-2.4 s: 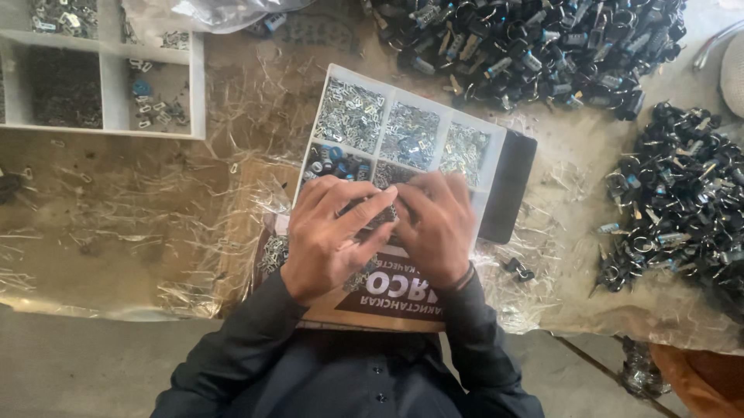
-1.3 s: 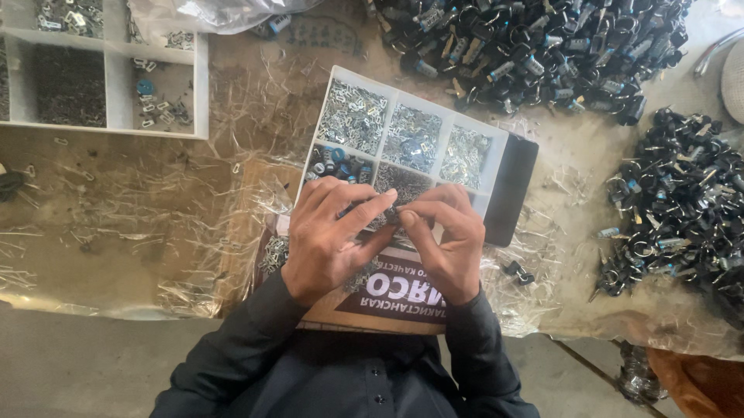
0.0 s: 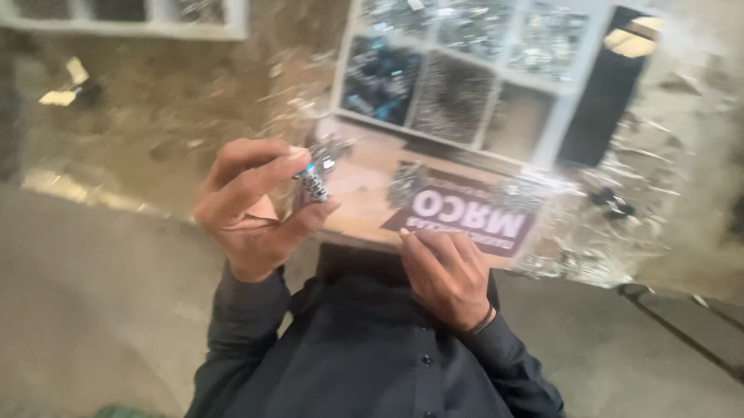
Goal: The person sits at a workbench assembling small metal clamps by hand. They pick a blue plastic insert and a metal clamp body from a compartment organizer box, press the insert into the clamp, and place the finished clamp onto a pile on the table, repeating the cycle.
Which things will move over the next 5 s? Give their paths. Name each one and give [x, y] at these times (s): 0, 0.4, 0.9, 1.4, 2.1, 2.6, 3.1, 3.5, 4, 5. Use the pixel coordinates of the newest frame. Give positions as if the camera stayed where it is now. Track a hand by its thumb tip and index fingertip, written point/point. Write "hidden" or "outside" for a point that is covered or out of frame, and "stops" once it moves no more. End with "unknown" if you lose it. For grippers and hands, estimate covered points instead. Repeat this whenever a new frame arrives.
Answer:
metal lock cylinder with blue cap: [312, 182] [261, 232] [289, 226] [383, 266] [451, 292] [461, 293] [447, 262] [455, 268] [459, 279] [486, 281]
left hand: [328, 201]/[296, 158] [285, 242]/[244, 212] [303, 236]/[275, 204] [386, 280]/[383, 245] [441, 302]/[458, 273] [450, 302]/[470, 275] [442, 279]/[452, 248] [448, 283]/[461, 252] [454, 290]/[469, 262] [470, 290]/[498, 263]
right hand: [406, 248]/[403, 232] [310, 242]/[322, 184] [322, 239]/[331, 182] [417, 274]/[425, 273] [458, 287]/[471, 287] [461, 294]/[471, 275] [455, 257]/[491, 232] [444, 267]/[487, 236] [455, 275]/[467, 256] [492, 284]/[505, 279]

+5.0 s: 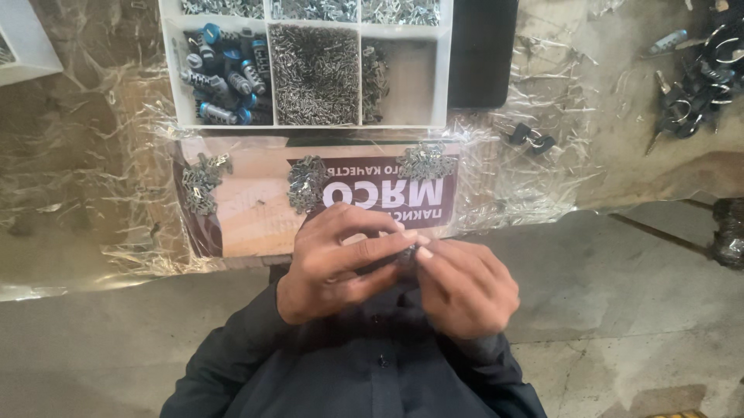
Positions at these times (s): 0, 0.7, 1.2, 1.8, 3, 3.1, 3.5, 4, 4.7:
metal lock cylinder with blue cap: [408, 254] [383, 237] [379, 239] [386, 251] [384, 253] [357, 247] [218, 272] [125, 290] [173, 264]
left hand: [399, 266]/[410, 234] [381, 254]/[383, 218] [379, 255]/[378, 221] [384, 270]/[382, 231] [380, 269]/[382, 239] [359, 265]/[351, 234] [239, 284]/[195, 264] [159, 297]/[95, 287] [201, 276]/[147, 258]
right hand: [422, 253]/[428, 246] [396, 221]/[398, 186] [393, 246]/[399, 212] [406, 269]/[407, 257] [395, 249]/[395, 225] [373, 240]/[374, 222] [252, 255]/[238, 229] [149, 243]/[112, 188] [250, 254]/[245, 223]

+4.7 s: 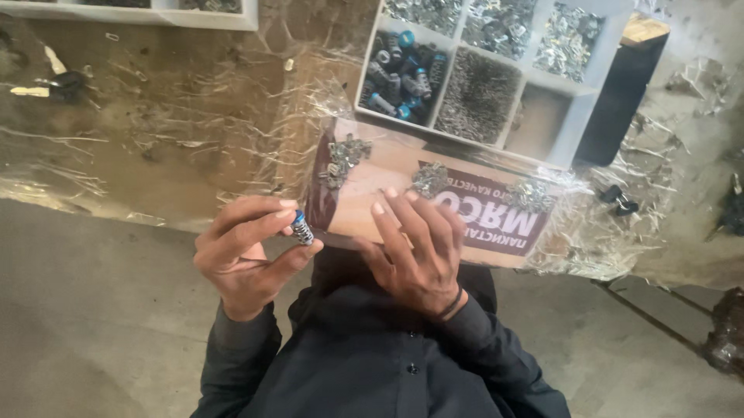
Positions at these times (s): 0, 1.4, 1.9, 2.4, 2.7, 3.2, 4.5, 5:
metal lock cylinder with blue cap: [301, 228] [343, 245] [453, 270] [463, 267] [463, 264] [463, 259] [487, 272] [488, 277]
left hand: [317, 246]/[287, 216] [355, 260]/[333, 231] [445, 286]/[456, 254] [448, 281]/[465, 249] [461, 279]/[482, 258] [456, 276]/[468, 243] [470, 287]/[493, 254] [474, 288]/[496, 260]
right hand: [357, 238]/[375, 209] [402, 258]/[388, 246] [472, 279]/[484, 286] [479, 265]/[497, 273] [476, 275]/[499, 263] [492, 248]/[518, 230] [495, 284]/[506, 282] [494, 278]/[503, 281]

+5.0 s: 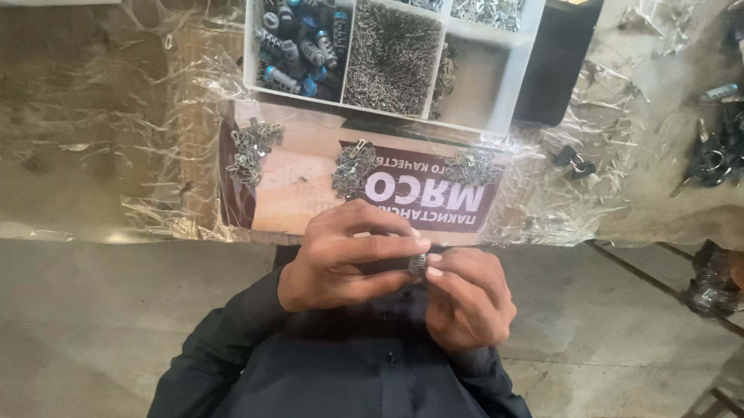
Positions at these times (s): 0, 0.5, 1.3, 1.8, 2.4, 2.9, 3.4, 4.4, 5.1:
metal lock cylinder with blue cap: [417, 262] [391, 260] [347, 243] [394, 265] [409, 256] [428, 244] [448, 231] [431, 216] hidden
black-headed keys on a ring: [573, 161] [573, 161] [573, 161] [573, 161] [573, 161] [573, 161] [504, 238] [468, 209] hidden
left hand: [407, 274]/[421, 245] [383, 273]/[387, 243] [351, 261]/[343, 228] [388, 281]/[391, 244] [398, 271]/[408, 237] [419, 258]/[441, 241] [432, 239]/[452, 217] [363, 228]/[354, 207] [310, 67]/[321, 54]
right hand: [432, 260]/[437, 265] [416, 255]/[415, 241] [391, 254]/[379, 241] [407, 273]/[415, 269] [423, 258]/[431, 254] [465, 243]/[473, 235] [514, 233]/[529, 218] [456, 218]/[455, 197] [486, 190]/[482, 155]

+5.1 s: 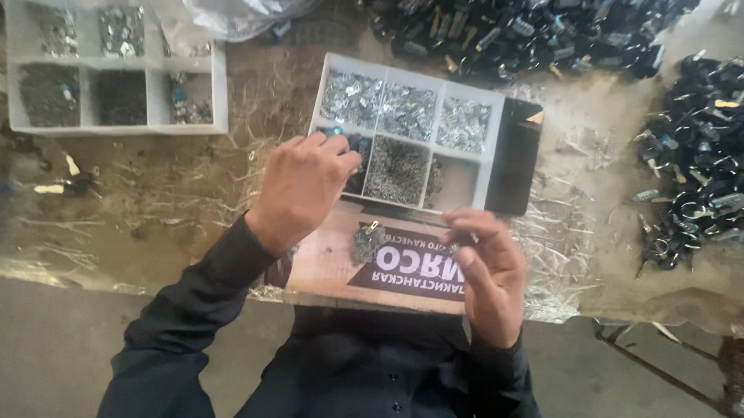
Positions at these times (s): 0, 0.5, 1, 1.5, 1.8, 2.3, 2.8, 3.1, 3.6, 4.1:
metal lock cylinder with blue cap: hidden [401, 219] [394, 200] [377, 162] [379, 163] [386, 166] [385, 166] [385, 163] [390, 167] [393, 177]
left hand: [343, 172]/[352, 164] [387, 243]/[400, 225] [387, 210]/[392, 169] [377, 181]/[377, 135] [379, 180]/[376, 143] [383, 184]/[382, 148] [381, 182]/[381, 148] [385, 178]/[381, 146] [388, 183]/[383, 149] [394, 191]/[391, 161]
right hand: [461, 251]/[457, 228] [408, 233]/[408, 216] [409, 209]/[409, 192] [398, 159]/[402, 147] [401, 154]/[404, 148] [400, 169]/[400, 164] [402, 166]/[404, 153] [400, 163]/[404, 157] [403, 169]/[402, 165] [405, 182]/[410, 174]

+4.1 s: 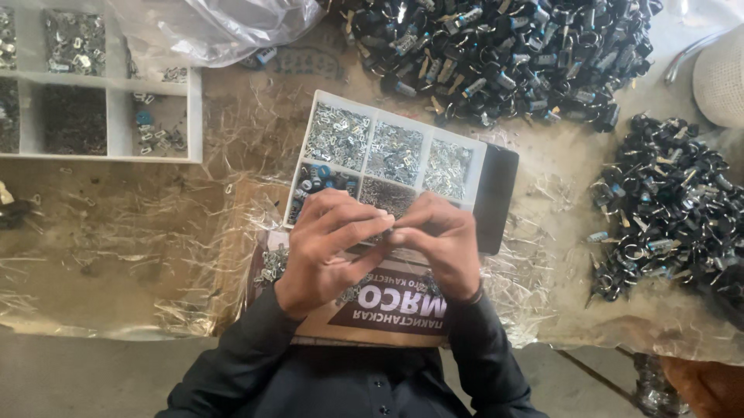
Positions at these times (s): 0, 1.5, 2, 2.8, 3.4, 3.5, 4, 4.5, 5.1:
metal lock cylinder with blue cap: [387, 232] [387, 229] [385, 226] [387, 230] [383, 224] stops
left hand: [386, 244]/[387, 219] [374, 237]/[392, 209] [379, 237]/[387, 207] [379, 238]/[390, 209] [377, 242]/[391, 212] [377, 245]/[391, 214] [375, 232]/[380, 203] stops
right hand: [394, 230]/[399, 223] [395, 233]/[395, 221] [398, 231]/[400, 223] [395, 230]/[397, 223] [391, 230]/[398, 229] [396, 229]/[403, 224] [399, 209]/[403, 202] [391, 227]/[394, 219] [390, 231]/[390, 224]

